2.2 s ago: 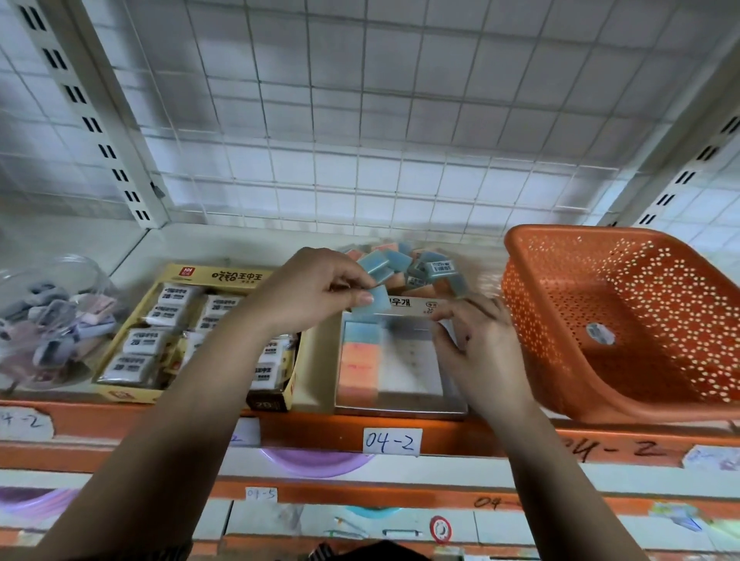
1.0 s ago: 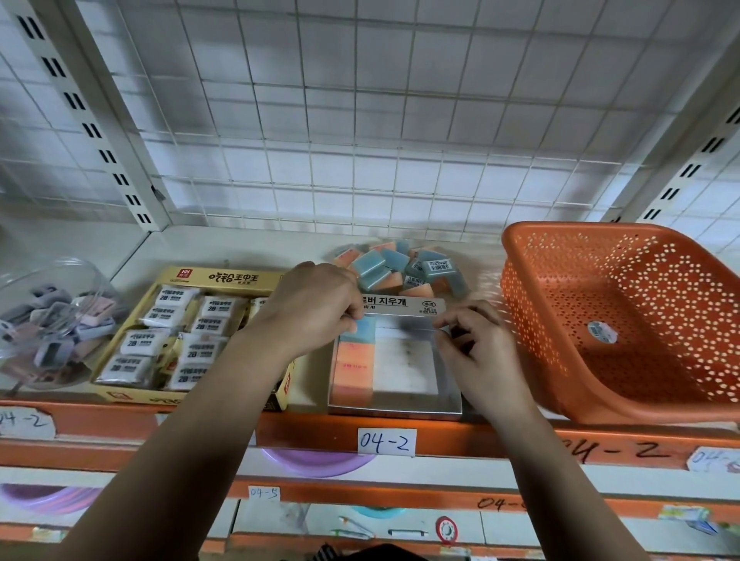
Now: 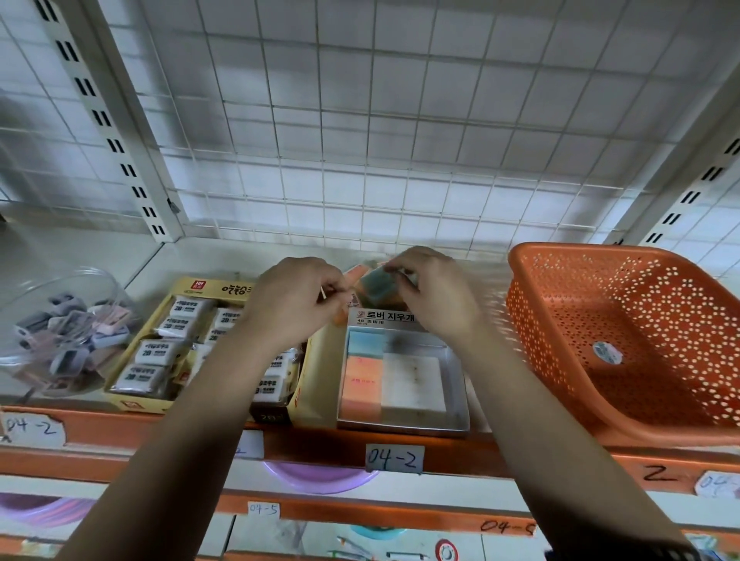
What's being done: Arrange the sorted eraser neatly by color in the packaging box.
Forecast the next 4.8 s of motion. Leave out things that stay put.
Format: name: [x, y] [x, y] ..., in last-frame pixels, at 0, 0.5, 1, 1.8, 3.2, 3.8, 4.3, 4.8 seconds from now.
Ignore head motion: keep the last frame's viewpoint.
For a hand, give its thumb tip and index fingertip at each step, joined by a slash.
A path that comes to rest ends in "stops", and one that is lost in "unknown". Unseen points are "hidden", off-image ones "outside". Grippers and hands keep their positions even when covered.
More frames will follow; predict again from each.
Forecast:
blue eraser: hidden [388, 272] [434, 306] [379, 357] [363, 362] stops
blue eraser: hidden hidden [399, 278] [344, 292] [366, 337] [367, 393] [368, 390] [362, 383]
left hand: [351, 292]/[350, 293] [352, 277]/[353, 277] [387, 290]/[383, 281] [351, 298]/[343, 289] [375, 348]/[376, 327] [381, 385]/[373, 372] [385, 383]/[375, 370] [377, 397]/[379, 374]
right hand: [399, 272]/[387, 267] [397, 270]/[382, 259] [430, 327]/[431, 292] [378, 366]/[391, 346] [445, 339]/[441, 331] [449, 349]/[444, 342] [449, 350]/[442, 342] [452, 355]/[442, 344]

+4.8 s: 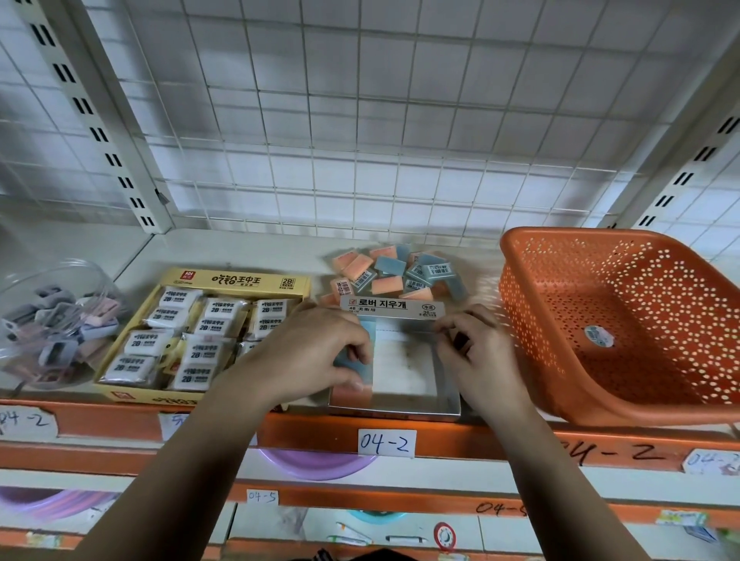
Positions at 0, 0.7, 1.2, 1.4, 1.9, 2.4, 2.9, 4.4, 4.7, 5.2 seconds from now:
blue eraser: hidden [433, 265] [432, 287] [425, 305] [384, 351] [380, 366] [370, 391] [351, 393] stops
blue eraser: hidden hidden [395, 264] [394, 266] [358, 285] [333, 278] [336, 282] [360, 318] [361, 327] [364, 327]
left hand: [369, 383]/[371, 361] [378, 272]/[380, 270] [388, 263]/[393, 257] [383, 264]/[393, 254] [360, 288]/[364, 273] [330, 285]/[335, 269] [333, 287]/[337, 272] [361, 309]/[364, 300] [359, 316]/[363, 311] [378, 339]/[374, 319]
right hand: [445, 341]/[434, 330] [441, 271]/[429, 257] [430, 296]/[438, 289] [414, 315]/[436, 310] [392, 358]/[384, 344] [381, 367]/[376, 340] [369, 376]/[371, 376] [437, 323]/[437, 317] [439, 327]/[436, 317] [441, 330]/[436, 318]

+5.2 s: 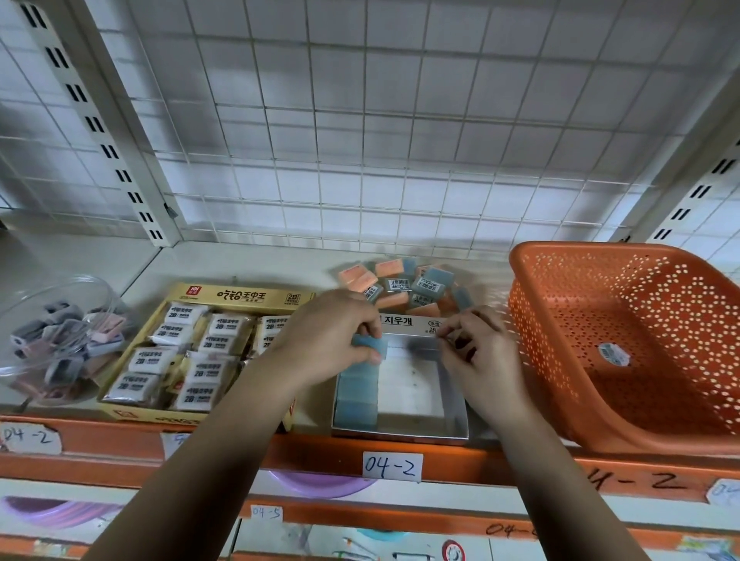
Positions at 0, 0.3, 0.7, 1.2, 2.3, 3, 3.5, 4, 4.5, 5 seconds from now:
blue eraser: [429, 287] [429, 287] [429, 285] [430, 282] [447, 310] [390, 332] [397, 337] [373, 366] [358, 366] [359, 363]
blue eraser: hidden hidden hidden hidden [403, 253] [343, 284] [342, 282] [335, 277] [336, 277] [343, 277]
left hand: [384, 358]/[380, 336] [376, 348]/[373, 330] [362, 306]/[358, 305] [361, 279]/[363, 279] [413, 266]/[409, 253] [348, 286]/[340, 278] [345, 282]/[338, 273] [339, 277]/[333, 269] [342, 278]/[334, 269] [341, 287]/[346, 266]
right hand: [449, 347]/[443, 336] [447, 347]/[441, 336] [439, 295]/[436, 290] [434, 286]/[426, 276] [444, 322]/[441, 295] [384, 356]/[396, 346] [391, 342]/[385, 324] [371, 366]/[378, 356] [361, 379]/[367, 359] [417, 331]/[412, 318]

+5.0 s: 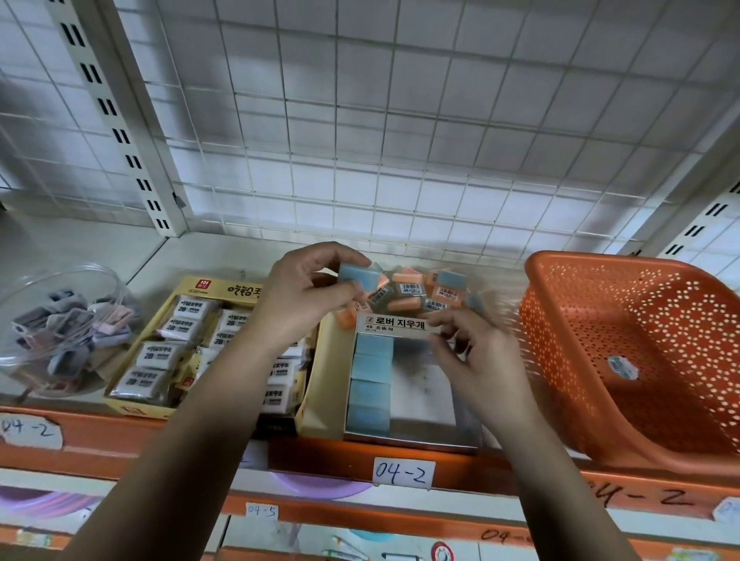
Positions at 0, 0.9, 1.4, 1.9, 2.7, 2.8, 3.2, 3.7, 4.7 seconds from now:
blue eraser: [360, 278] [373, 392] stops
blue eraser: [451, 279] [451, 279] [451, 279] [451, 279] [457, 279] [462, 273] [477, 299] [477, 318] [423, 346]
blue eraser: hidden hidden hidden hidden hidden hidden hidden [433, 291] [361, 279]
left hand: [358, 288]/[365, 268] [384, 397]/[395, 380] [383, 397]/[390, 384] [388, 334]/[389, 328] [379, 269]/[381, 269] [386, 266]/[391, 267] [421, 282]/[427, 282] [437, 302]/[441, 299] [371, 285]/[372, 282]
right hand: [432, 336]/[427, 323] [450, 342]/[445, 329] [449, 341]/[445, 332] [458, 308]/[453, 301] [449, 275]/[460, 271] [457, 272]/[466, 262] [482, 303]/[471, 296] [484, 321]/[472, 306] [417, 371]/[425, 336]

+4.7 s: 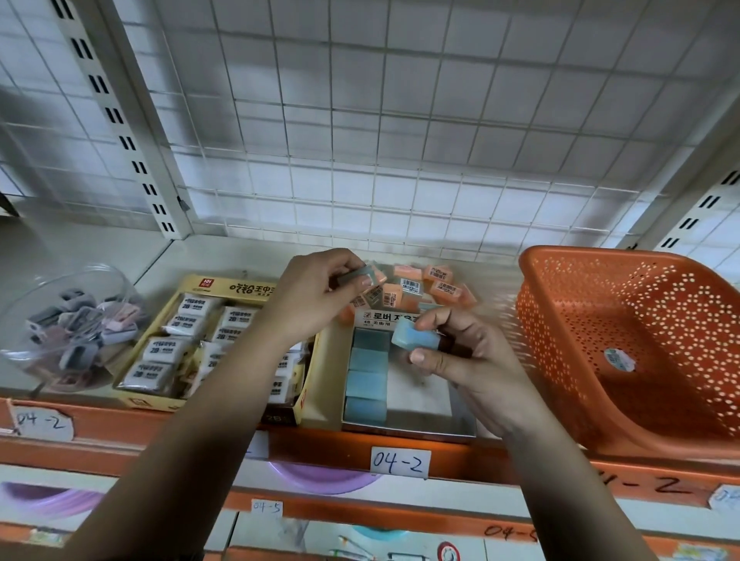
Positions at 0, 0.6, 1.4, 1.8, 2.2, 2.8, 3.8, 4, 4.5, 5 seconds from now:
blue eraser: [415, 337] [387, 410] [364, 409] stops
blue eraser: [357, 275] [348, 278] [346, 279] [361, 282] [388, 301] [405, 328] [411, 355] [413, 355] [407, 353] [407, 353]
left hand: [367, 281]/[368, 278] [357, 281]/[360, 277] [358, 281]/[360, 277] [369, 287]/[370, 284] [390, 304]/[396, 294] [411, 354]/[408, 325] [430, 353]/[427, 342] [424, 371]/[439, 346] [426, 350]/[432, 335] [370, 260]/[375, 262]
right hand: [409, 360]/[417, 327] [383, 401]/[382, 395] [357, 397]/[393, 395] [437, 338]/[435, 333] [457, 337]/[453, 329] [454, 337]/[450, 329] [454, 339]/[451, 330] [454, 340]/[450, 328] [452, 334]/[451, 326] [442, 280]/[449, 279]

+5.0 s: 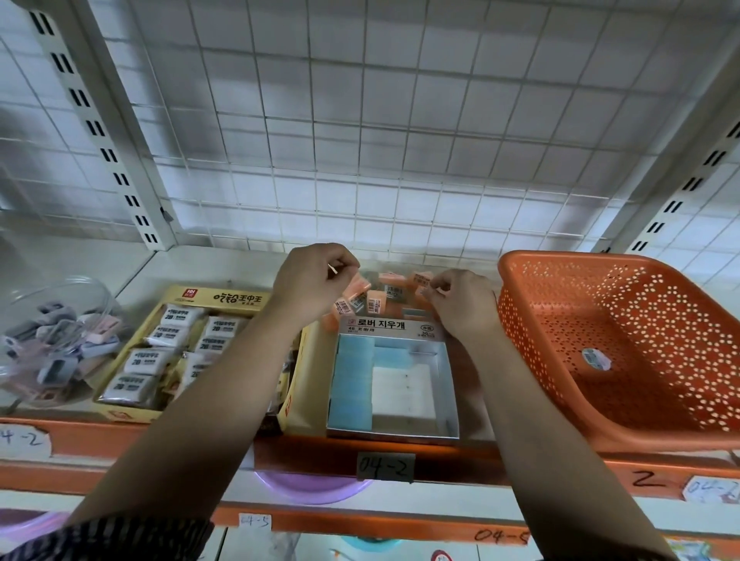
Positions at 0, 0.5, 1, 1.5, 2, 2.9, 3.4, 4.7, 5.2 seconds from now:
orange eraser: [425, 286] [429, 281] [425, 314] [407, 336] [392, 353] stops
orange eraser: [376, 302] [376, 302] [376, 299] [353, 286] [347, 273] [355, 282] [373, 312] [394, 378] [390, 378]
left hand: [353, 267]/[357, 269] [367, 283]/[369, 276] [371, 295]/[374, 292] [357, 272]/[355, 270] [344, 292]/[341, 278] [359, 302]/[349, 273] [375, 309]/[361, 299] [408, 388]/[420, 371] [357, 274]/[359, 273]
right hand: [424, 285]/[431, 284] [432, 290]/[437, 281] [410, 333]/[432, 327] [407, 359]/[414, 329] [397, 367]/[397, 348] [390, 368]/[394, 357] [441, 340]/[438, 332] [440, 345]/[434, 333] [418, 301]/[413, 295]

